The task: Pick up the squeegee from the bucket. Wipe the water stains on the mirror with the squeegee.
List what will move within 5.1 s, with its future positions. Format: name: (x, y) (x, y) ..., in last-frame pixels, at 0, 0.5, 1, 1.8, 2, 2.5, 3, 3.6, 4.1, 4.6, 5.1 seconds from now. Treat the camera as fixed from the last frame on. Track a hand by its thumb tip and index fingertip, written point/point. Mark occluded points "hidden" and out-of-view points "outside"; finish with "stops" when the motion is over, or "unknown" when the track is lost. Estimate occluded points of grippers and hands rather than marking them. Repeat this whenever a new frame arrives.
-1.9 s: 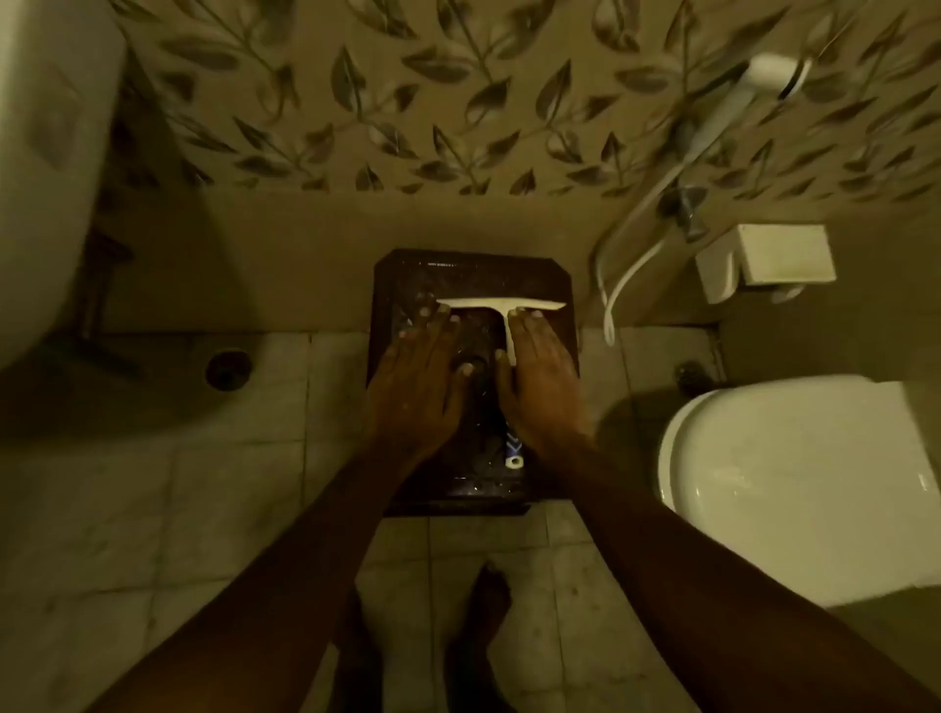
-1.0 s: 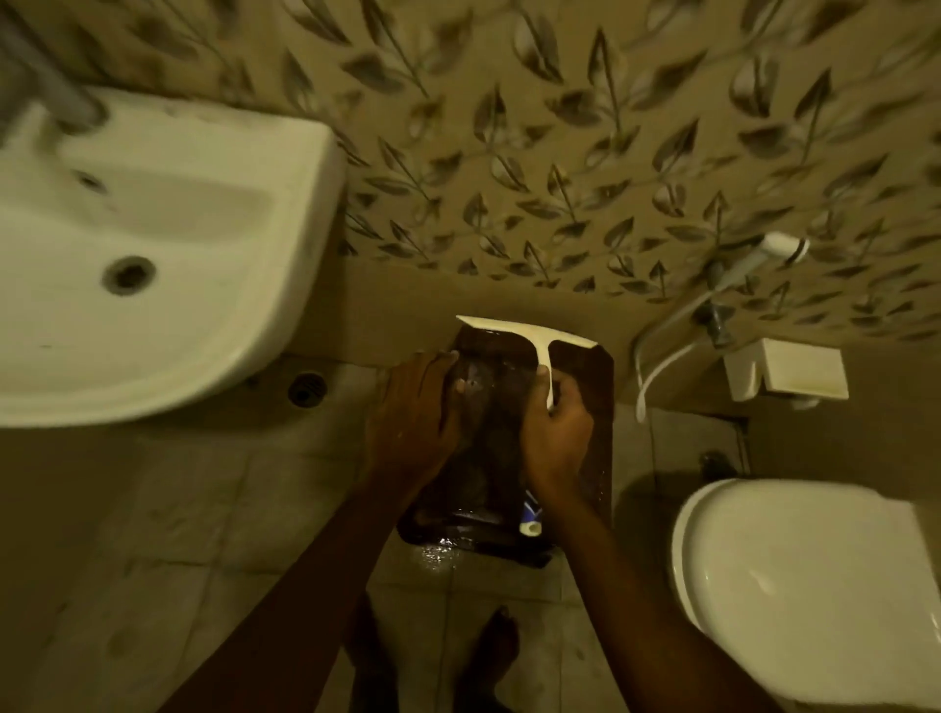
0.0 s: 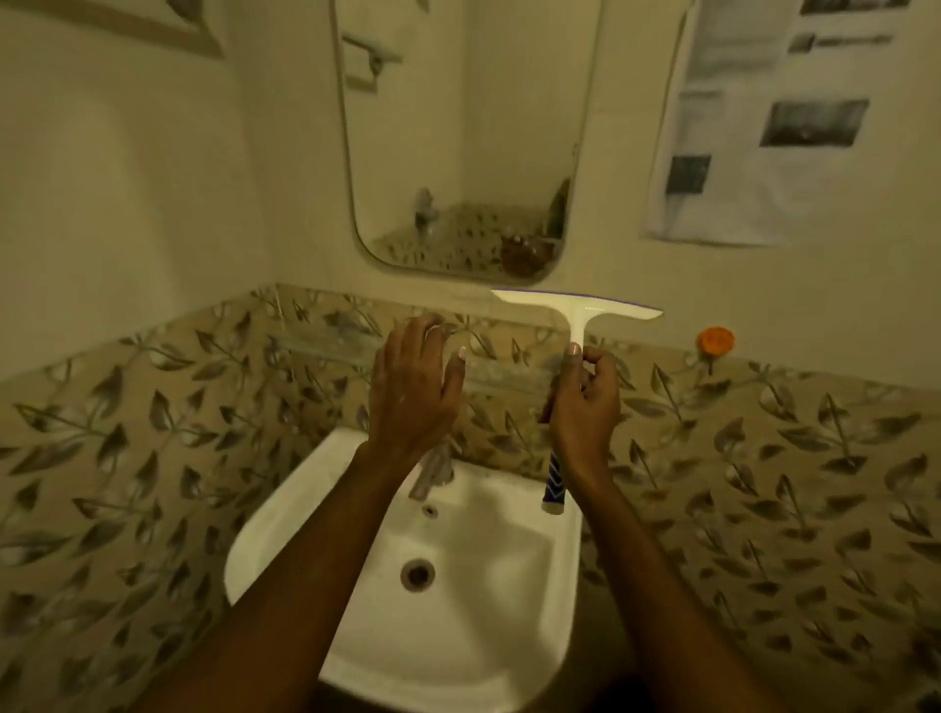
white squeegee with blue patterned handle: (575, 353) (534, 177) (540, 11) outside outside outside outside outside outside (572, 0) (557, 93)
left hand: (457, 352)/(451, 332) (413, 172)/(405, 157) (359, 26)/(340, 7) outside/(337, 11) outside/(345, 24) outside/(341, 42) outside/(343, 50) outside/(343, 49) (323, 15)/(344, 71) (325, 22)/(346, 79) (328, 39)/(348, 92)
right hand: (577, 346)/(568, 360) (539, 174)/(519, 188) outside/(535, 20) outside outside outside outside outside outside outside (555, 64)/(558, 95)

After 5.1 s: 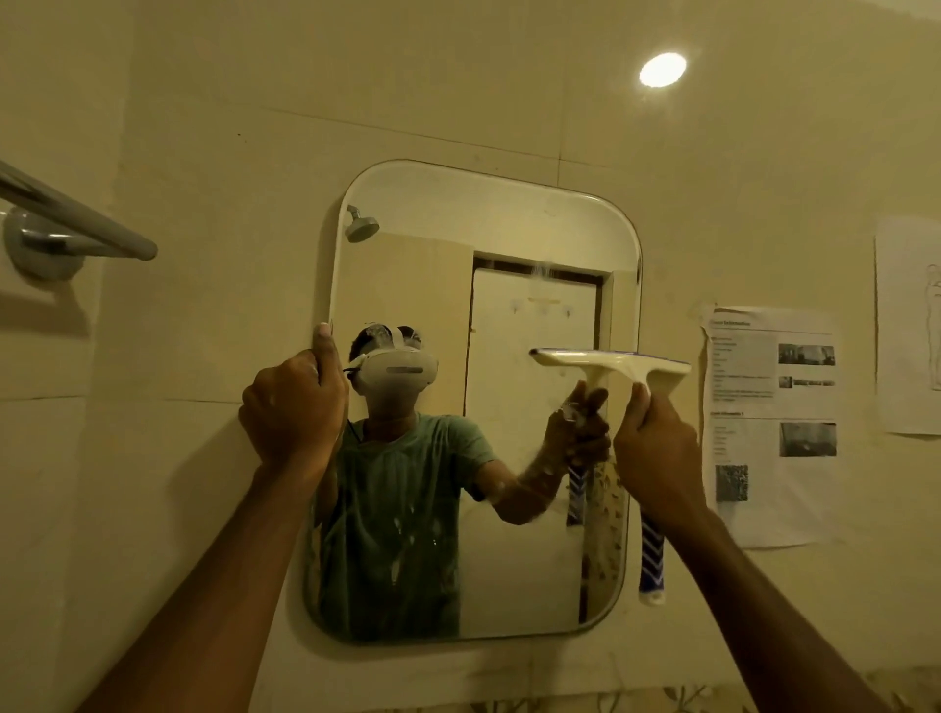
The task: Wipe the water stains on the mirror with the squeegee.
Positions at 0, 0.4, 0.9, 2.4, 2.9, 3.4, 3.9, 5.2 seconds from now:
white squeegee with blue patterned handle: (643, 416) (647, 380) (653, 386) (635, 559) (644, 533) (647, 571) (644, 670) (608, 413)
left hand: (322, 329)/(325, 386) (323, 332)/(327, 389) (321, 362)/(322, 419) (310, 408)/(315, 456) (312, 411)/(318, 460) (306, 413)/(315, 457) (305, 414)/(311, 452) (325, 278)/(320, 313)
right hand: (636, 388)/(621, 410) (641, 348)/(623, 370) (648, 345)/(629, 378) (630, 536)/(618, 544) (643, 499)/(626, 512) (644, 535)/(626, 558) (639, 640)/(630, 658) (605, 378)/(589, 422)

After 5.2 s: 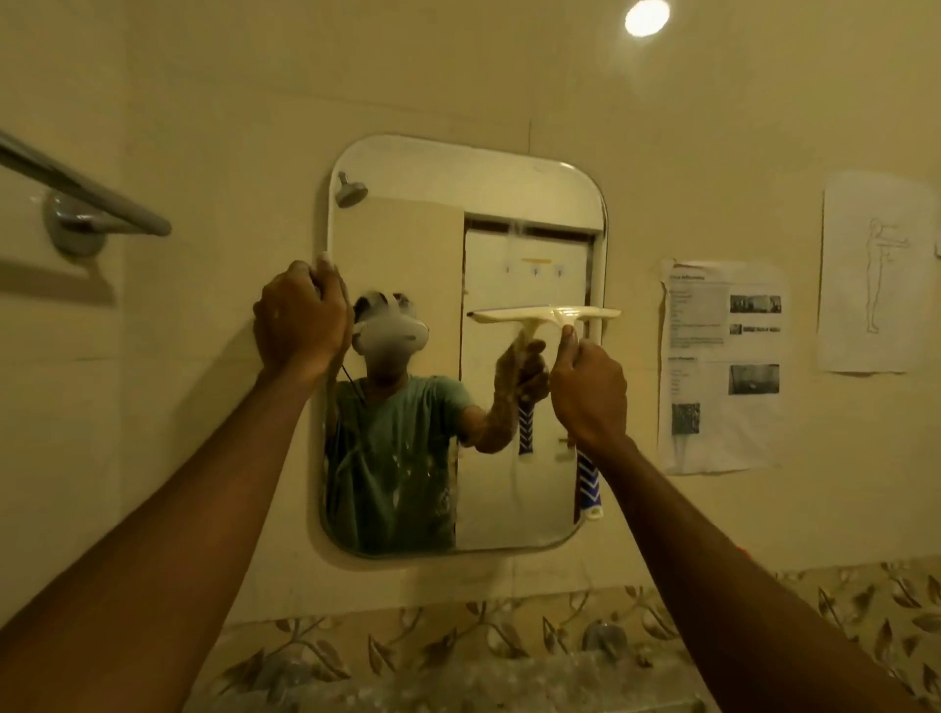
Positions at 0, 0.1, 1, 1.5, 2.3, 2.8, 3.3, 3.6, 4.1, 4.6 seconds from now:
white squeegee with blue patterned handle: (572, 360) (568, 319) (554, 301) (560, 266) (551, 386) (551, 347) (568, 366) (555, 473) (557, 446) (553, 457)
left hand: (322, 250)/(319, 281) (322, 220)/(322, 252) (314, 202)/(325, 244) (313, 213)/(323, 252) (319, 259)/(325, 302) (318, 262)/(328, 307) (313, 275)/(323, 314) (315, 299)/(323, 341) (319, 345)/(326, 391) (314, 390)/(320, 436)
right hand: (569, 330)/(556, 368) (565, 284)/(550, 323) (548, 263)/(534, 299) (551, 232)/(536, 272) (540, 365)/(533, 389) (545, 321)/(529, 352) (563, 330)/(546, 367) (548, 447)/(533, 475) (551, 418)/(536, 448) (549, 430)/(532, 461)

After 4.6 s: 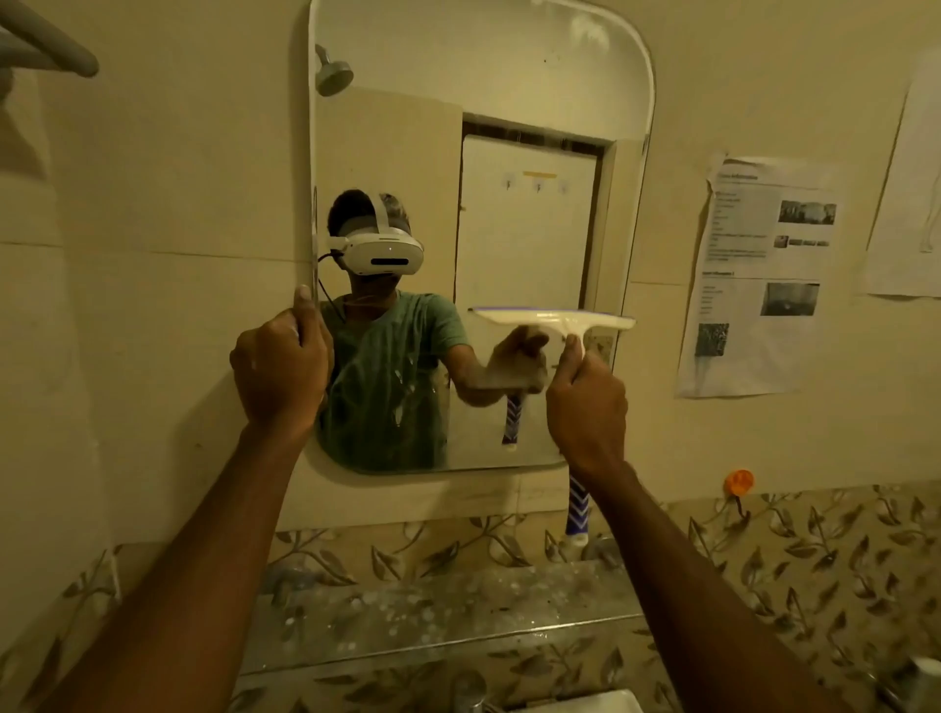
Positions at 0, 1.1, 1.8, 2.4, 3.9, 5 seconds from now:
white squeegee with blue patterned handle: (575, 372) (560, 509) (568, 452) (549, 126) (507, 234) (491, 361)
left hand: (303, 289)/(313, 344) (301, 300)/(312, 351) (280, 208)/(294, 264) (292, 61)/(301, 139) (303, 84)/(301, 163) (304, 232)/(306, 284)
right hand: (572, 342)/(550, 377) (560, 479)/(542, 517) (567, 424)/(547, 460) (557, 63)/(522, 129) (500, 177)/(479, 226) (487, 332)/(468, 366)

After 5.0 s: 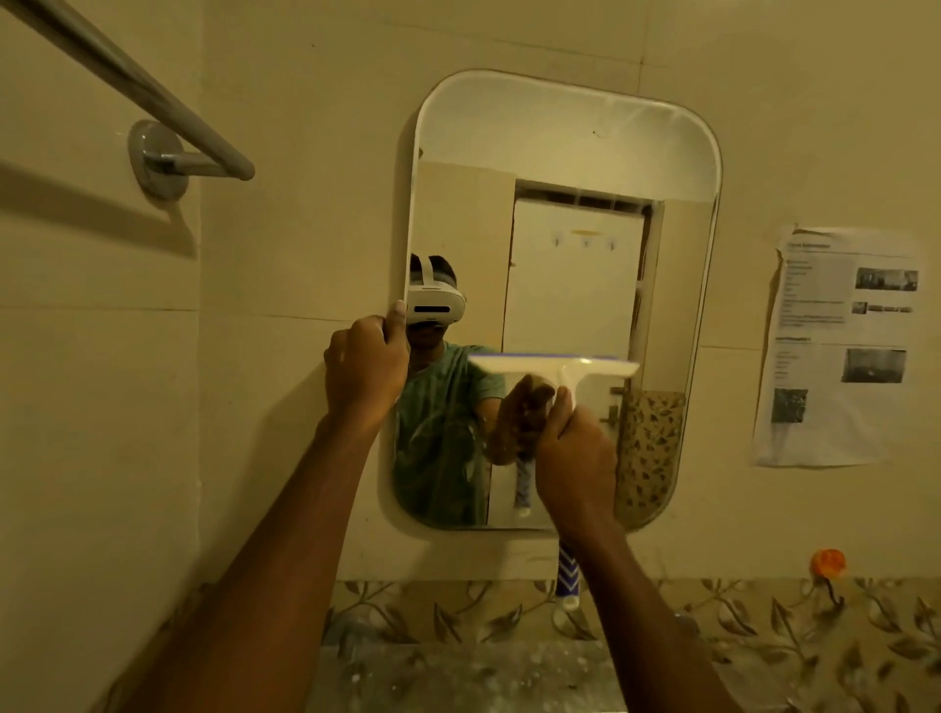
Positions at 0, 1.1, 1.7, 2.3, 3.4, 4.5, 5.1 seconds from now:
white squeegee with blue patterned handle: (566, 422) (572, 483) (555, 595) (578, 406) (514, 295) (500, 412) (494, 447)
left hand: (397, 299)/(392, 343) (381, 366)/(392, 405) (380, 367)/(392, 401) (392, 203)/(403, 254) (338, 157)/(410, 229) (398, 202)/(403, 250) (391, 280)/(397, 321)
right hand: (563, 393)/(542, 425) (571, 451)/(545, 480) (553, 566)/(533, 605) (576, 373)/(551, 403) (498, 258)/(489, 294) (479, 390)/(474, 408) (475, 422)/(468, 447)

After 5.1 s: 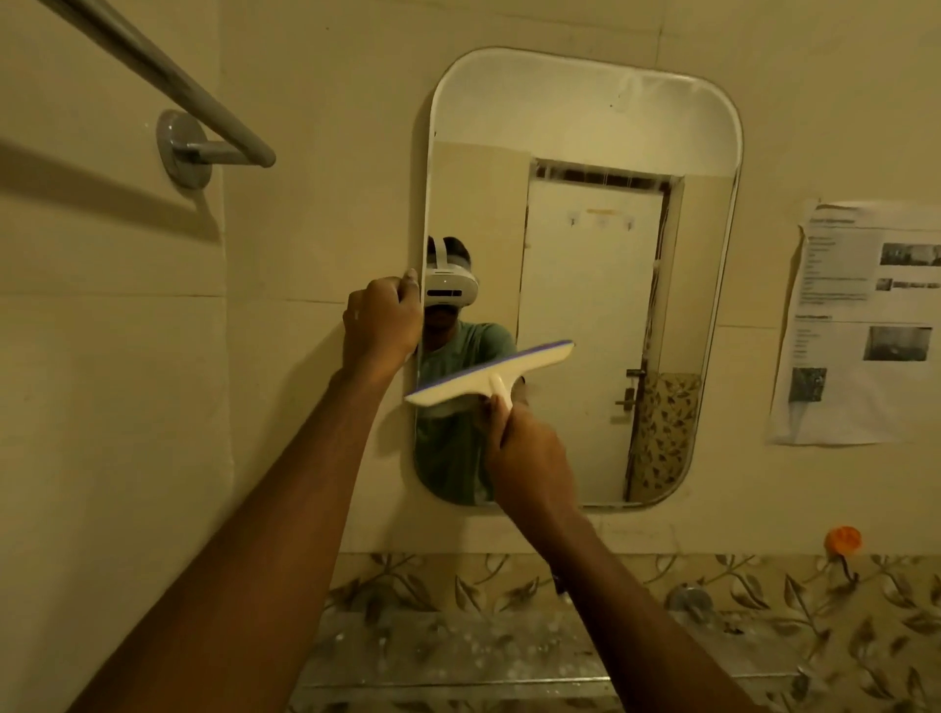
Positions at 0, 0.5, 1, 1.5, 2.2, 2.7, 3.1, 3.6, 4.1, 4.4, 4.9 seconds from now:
white squeegee with blue patterned handle: (512, 426) (500, 512) (508, 505) (550, 510) (648, 510) (647, 513) (584, 546) (657, 538) (611, 513) (699, 513) (643, 505)
left hand: (410, 263)/(416, 304) (410, 322)/(417, 364) (400, 368)/(419, 407) (399, 384)/(419, 412) (395, 392)/(408, 409) (395, 397)/(412, 410) (391, 391)/(405, 405) (393, 392)/(406, 403) (393, 391)/(389, 401) (391, 388)/(389, 400) (401, 360)/(419, 378)
right hand: (494, 402)/(486, 426) (475, 509)/(488, 520) (475, 499)/(506, 505) (523, 501)/(542, 510) (620, 504)/(645, 523) (627, 512)/(635, 515) (556, 542)/(570, 544) (633, 536)/(656, 547) (587, 513)/(606, 526) (678, 508)/(700, 525) (620, 497)/(642, 521)

